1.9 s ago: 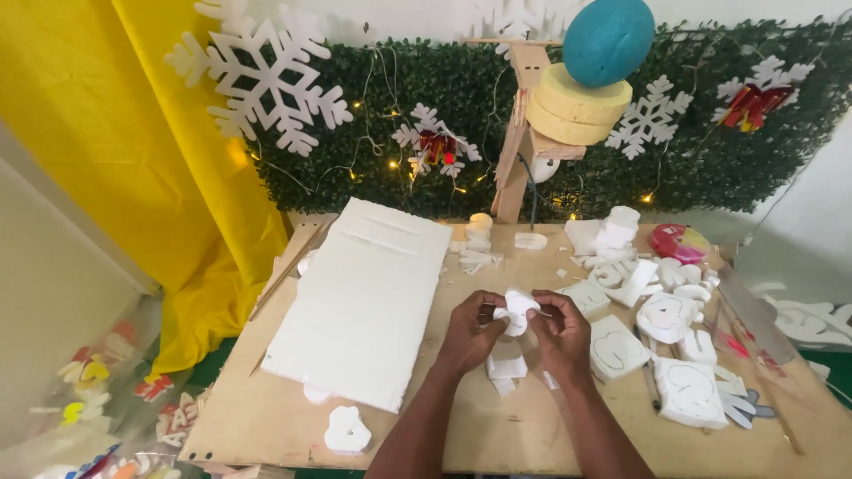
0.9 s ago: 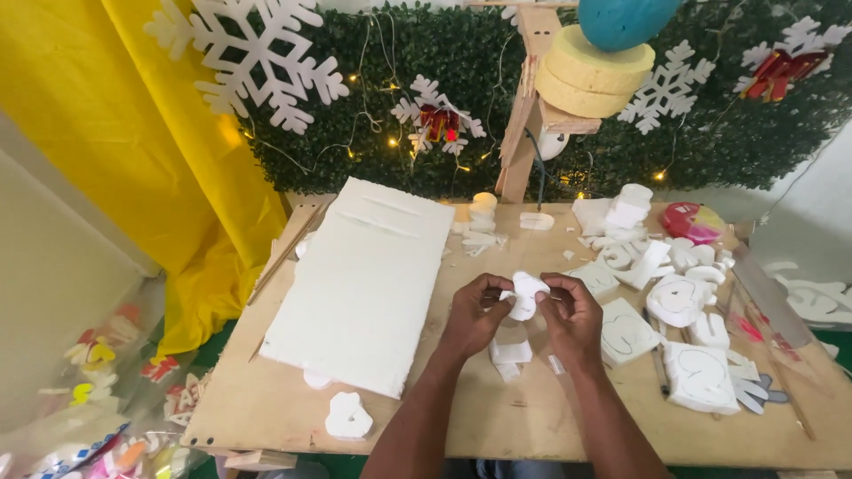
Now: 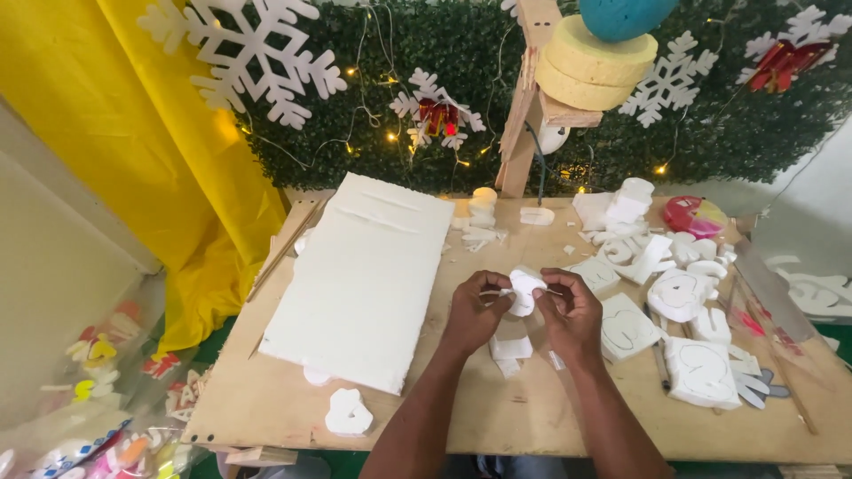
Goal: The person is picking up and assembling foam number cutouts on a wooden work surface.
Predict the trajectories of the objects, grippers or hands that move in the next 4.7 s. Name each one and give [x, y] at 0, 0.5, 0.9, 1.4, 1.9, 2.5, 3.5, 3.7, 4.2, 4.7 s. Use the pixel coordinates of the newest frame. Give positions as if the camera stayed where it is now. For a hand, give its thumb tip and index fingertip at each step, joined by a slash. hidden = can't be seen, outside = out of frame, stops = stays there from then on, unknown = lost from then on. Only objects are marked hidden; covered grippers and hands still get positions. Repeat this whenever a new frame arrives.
white foam number cutout: [523, 290] [526, 289] [530, 281] [519, 277] stops
left hand: [511, 298]/[510, 289] [521, 299]/[513, 285] [511, 288]/[507, 276] [498, 273]/[494, 274] [501, 276]/[496, 270] [492, 283]/[494, 269] [494, 279]/[494, 265] [493, 274]/[496, 265] [494, 281]/[498, 263] [503, 288]/[499, 267]

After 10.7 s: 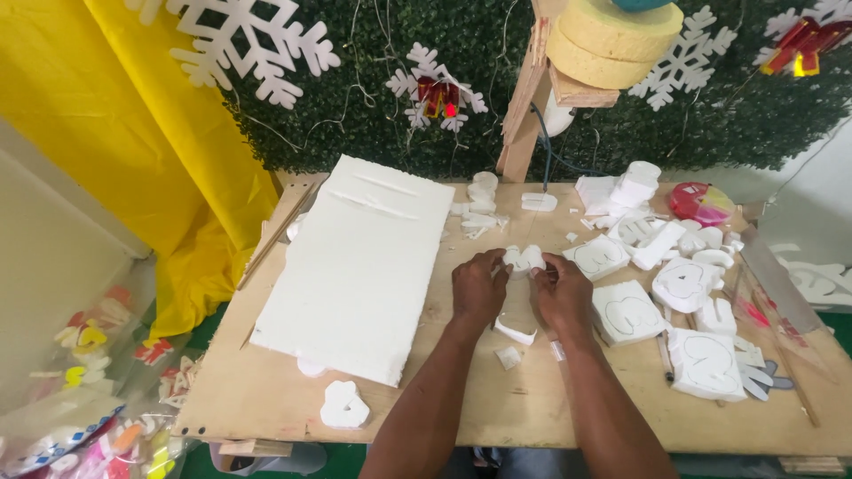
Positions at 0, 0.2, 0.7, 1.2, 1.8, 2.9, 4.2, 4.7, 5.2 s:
right hand: [540, 269]/[544, 258] [540, 269]/[546, 257] [541, 267]/[545, 256] [541, 268]/[547, 257] [540, 275]/[546, 262] [541, 279]/[553, 259] [529, 286]/[536, 267] [560, 267]/[538, 266] [559, 268]/[532, 270]

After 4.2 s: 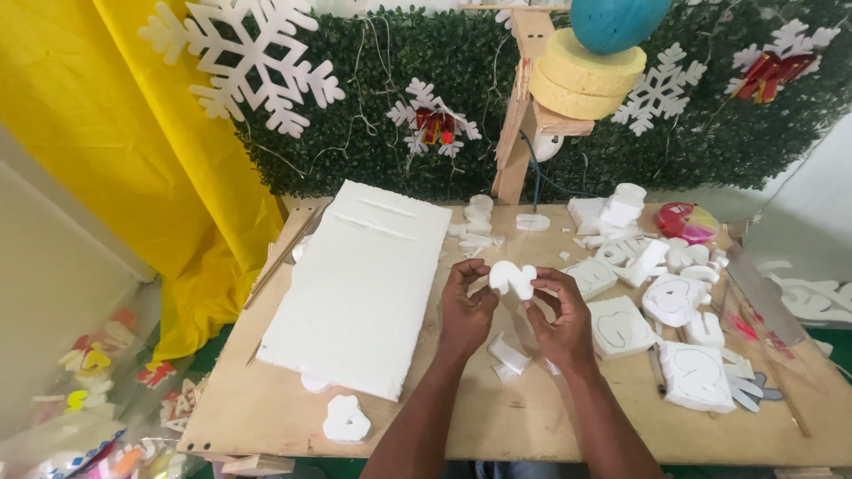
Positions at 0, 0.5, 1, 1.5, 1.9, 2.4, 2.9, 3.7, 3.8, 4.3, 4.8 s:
left hand: [495, 293]/[483, 268] [503, 286]/[502, 271] [503, 290]/[499, 273] [506, 293]/[502, 273] [506, 292]/[503, 273] [504, 292]/[501, 274] [494, 282]/[493, 274] [513, 297]/[506, 284] [509, 294]/[504, 282] [503, 287]/[503, 281] [501, 286]/[500, 281]
right hand: [525, 303]/[531, 284] [554, 285]/[534, 284] [553, 286]/[528, 288] [553, 282]/[525, 289] [552, 284]/[525, 288] [554, 284]/[527, 287] [534, 285]/[522, 281] [531, 285]/[526, 276] [537, 282]/[527, 276] [533, 288]/[521, 284] [527, 291]/[518, 284]

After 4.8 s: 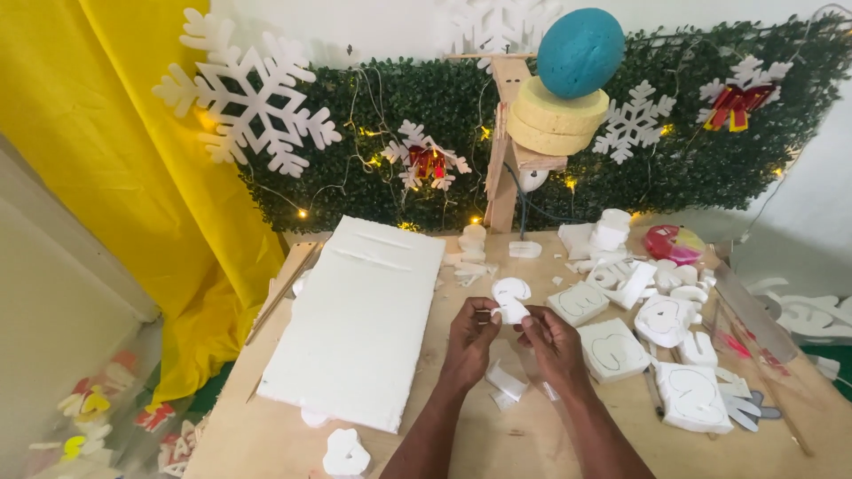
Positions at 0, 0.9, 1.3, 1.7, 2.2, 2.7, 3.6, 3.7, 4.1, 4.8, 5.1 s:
right hand: [525, 318]/[517, 311] [531, 319]/[519, 312] [536, 315]/[523, 315] [521, 328]/[536, 289] [514, 332]/[529, 299] [521, 328]/[543, 299] [534, 326]/[540, 322] [533, 325]/[540, 319] [536, 320]/[547, 306] [535, 320]/[536, 306] [536, 319]/[539, 307]

